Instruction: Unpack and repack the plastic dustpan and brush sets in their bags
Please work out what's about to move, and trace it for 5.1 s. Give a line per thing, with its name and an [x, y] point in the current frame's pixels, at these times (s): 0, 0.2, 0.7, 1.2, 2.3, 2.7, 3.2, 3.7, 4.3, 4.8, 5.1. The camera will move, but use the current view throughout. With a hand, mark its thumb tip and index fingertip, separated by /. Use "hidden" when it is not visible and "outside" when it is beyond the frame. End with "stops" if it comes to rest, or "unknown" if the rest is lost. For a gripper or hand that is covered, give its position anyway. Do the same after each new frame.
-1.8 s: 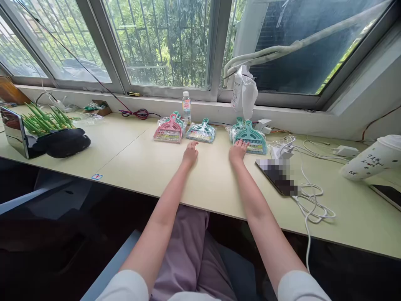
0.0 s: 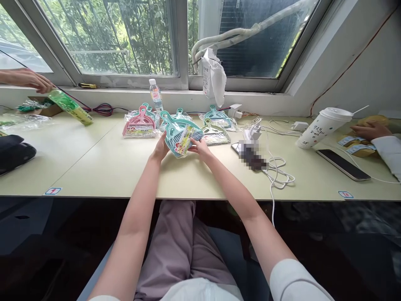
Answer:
teal plastic dustpan: [180, 135] [179, 136] [172, 140] [187, 135] [175, 137] [181, 139] [187, 138] [162, 125] [183, 145] [198, 153] [193, 154]
teal hand brush: [181, 135] [180, 135] [173, 139] [188, 134] [175, 137] [181, 139] [190, 136] [213, 130] [214, 146] [190, 152] [192, 151]
clear plastic bag: [180, 136] [178, 137] [168, 137] hidden [128, 148] stops
yellow printed label card: [184, 140] [183, 143] [181, 146] [196, 135] [192, 135] [242, 132] stops
left hand: [165, 130]/[174, 130] [160, 130]/[171, 130] [148, 133]/[159, 126] unknown
right hand: [189, 138]/[191, 138] [189, 139]/[190, 140] [185, 143]/[187, 143] [200, 135]/[201, 134] [198, 135]/[198, 138] [195, 137]/[196, 129] [191, 135]/[194, 134] [216, 122]/[215, 126] [210, 139]/[216, 139] [189, 138]/[194, 140] [192, 136]/[193, 136]

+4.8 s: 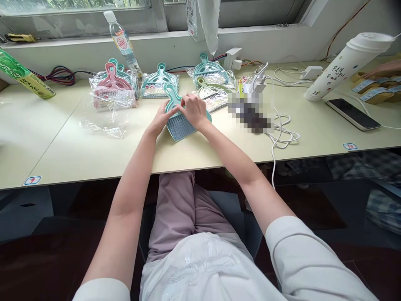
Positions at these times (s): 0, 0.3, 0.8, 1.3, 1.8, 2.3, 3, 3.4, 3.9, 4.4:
teal plastic dustpan: [188, 120] [183, 122] [181, 123] [181, 130] [182, 128] [181, 127] [180, 121] [167, 110] [166, 111] [176, 120]
teal hand brush: [179, 120] [181, 118] [180, 120] [180, 127] [181, 126] [180, 125] [178, 117] [166, 108] [165, 110] [176, 117]
left hand: [178, 106]/[177, 104] [177, 105]/[178, 105] [177, 111]/[176, 111] [180, 117]/[178, 117] [177, 117]/[177, 115] [176, 116]/[176, 114] [172, 108]/[173, 108] [161, 105]/[150, 97] [160, 110]/[150, 99] [136, 99]/[139, 91]
right hand: [176, 101]/[182, 105] [179, 98]/[181, 99] [179, 108]/[181, 106] [181, 115]/[184, 111] [179, 113]/[183, 113] [178, 113]/[182, 113] [186, 97]/[185, 103] [196, 108]/[194, 107] [197, 107]/[194, 107] [181, 107]/[182, 106]

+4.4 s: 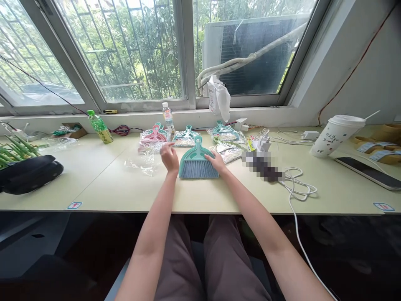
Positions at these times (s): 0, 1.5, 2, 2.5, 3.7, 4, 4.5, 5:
teal plastic dustpan: [199, 164] [199, 172] [197, 172] [199, 166] [195, 148] [198, 148] [203, 155] [197, 157]
teal hand brush: [199, 161] [197, 169] [195, 169] [198, 164] [195, 147] [199, 148] [202, 154] [196, 155]
clear plastic bag: [142, 166] [169, 151] [179, 143] [168, 160] stops
yellow printed label card: [251, 143] [251, 143] [251, 143] [251, 143] [248, 138] [247, 139] [239, 135] [201, 162]
left hand: [173, 148]/[176, 143] [173, 152]/[175, 152] [178, 151]/[181, 151] [195, 154]/[195, 153] [191, 151]/[189, 145] [197, 153]/[194, 145] [198, 160]/[198, 150] [195, 151]/[197, 151]
right hand: [204, 154]/[204, 154] [202, 156]/[203, 161] [202, 158]/[203, 158] [209, 148]/[205, 153] [245, 144]/[246, 143] [250, 146]/[249, 142] [245, 138]/[243, 139] [205, 161]/[199, 147]

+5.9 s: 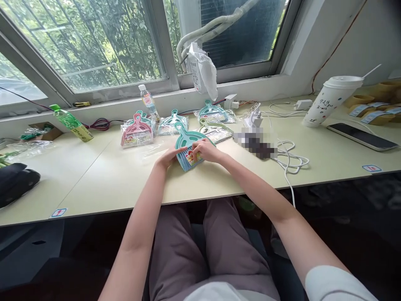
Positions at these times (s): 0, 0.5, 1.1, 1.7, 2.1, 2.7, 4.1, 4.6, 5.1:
teal plastic dustpan: [190, 148] [184, 136] [189, 135] [188, 135] [191, 134] [198, 135] [196, 136] [192, 136] [191, 141]
teal hand brush: [189, 146] [184, 135] [189, 133] [187, 133] [190, 133] [198, 133] [196, 134] [192, 136] [191, 140]
clear plastic bag: [152, 153] [152, 153] [152, 153] [152, 153] [152, 153] [157, 146] [163, 148] [151, 156] [149, 134]
yellow printed label card: [194, 155] [191, 141] [195, 138] [193, 138] [197, 136] [203, 136] [201, 136] [197, 137] [197, 139]
left hand: [189, 148]/[189, 144] [185, 146]/[181, 134] [190, 146]/[185, 135] [189, 145]/[185, 135] [178, 136]/[179, 136] [172, 149]/[179, 146] [160, 151]/[160, 148] [160, 145]/[161, 145] [163, 139]/[165, 139]
right hand: [200, 151]/[195, 160] [200, 139]/[197, 127] [198, 139]/[200, 135] [197, 139]/[199, 135] [199, 139]/[202, 134] [205, 138]/[207, 133] [204, 138]/[206, 134] [200, 139]/[201, 134] [199, 142]/[200, 137]

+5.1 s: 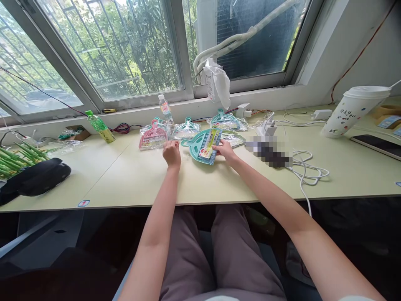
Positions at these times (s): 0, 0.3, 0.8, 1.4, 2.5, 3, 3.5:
teal plastic dustpan: [204, 145] [201, 145] [203, 139] [208, 137] [213, 131] [208, 136] [202, 139]
teal hand brush: [204, 145] [201, 143] [203, 137] [208, 135] [212, 129] [208, 135] [202, 138]
clear plastic bag: [165, 138] [176, 135] [184, 126] [192, 132] [210, 126] [202, 132] [194, 134]
yellow printed label card: [210, 144] [207, 143] [211, 140] [215, 139] [218, 134] [212, 140] [208, 143]
left hand: [177, 143]/[179, 143] [182, 139]/[181, 136] [181, 138]/[187, 136] [193, 140]/[199, 137] [198, 142]/[199, 148] [200, 147]/[201, 150] [201, 147]/[199, 140]
right hand: [211, 147]/[212, 142] [207, 146]/[210, 142] [210, 143]/[214, 139] [213, 141]/[218, 139] [217, 137]/[223, 136] [210, 143]/[216, 140] [206, 146]/[210, 142]

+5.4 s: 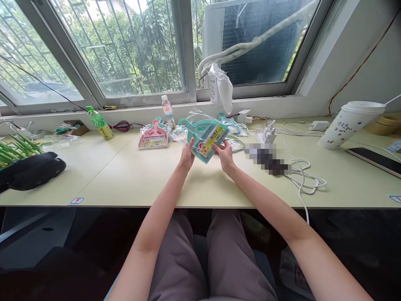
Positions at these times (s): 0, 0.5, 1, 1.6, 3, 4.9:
teal plastic dustpan: [206, 137] [209, 135] [210, 136] [205, 141] [204, 149] [209, 139]
teal hand brush: [206, 135] [208, 134] [209, 135] [205, 139] [204, 148] [209, 137]
clear plastic bag: [204, 134] [209, 137] [210, 139] [207, 145] [206, 149] [209, 139]
yellow printed label card: [211, 140] [214, 140] [215, 141] [209, 146] [204, 152] [208, 144]
right hand: [212, 143]/[217, 140] [215, 142]/[219, 140] [215, 143]/[220, 141] [214, 146]/[215, 147] [222, 140]/[218, 143] [222, 140]/[222, 141]

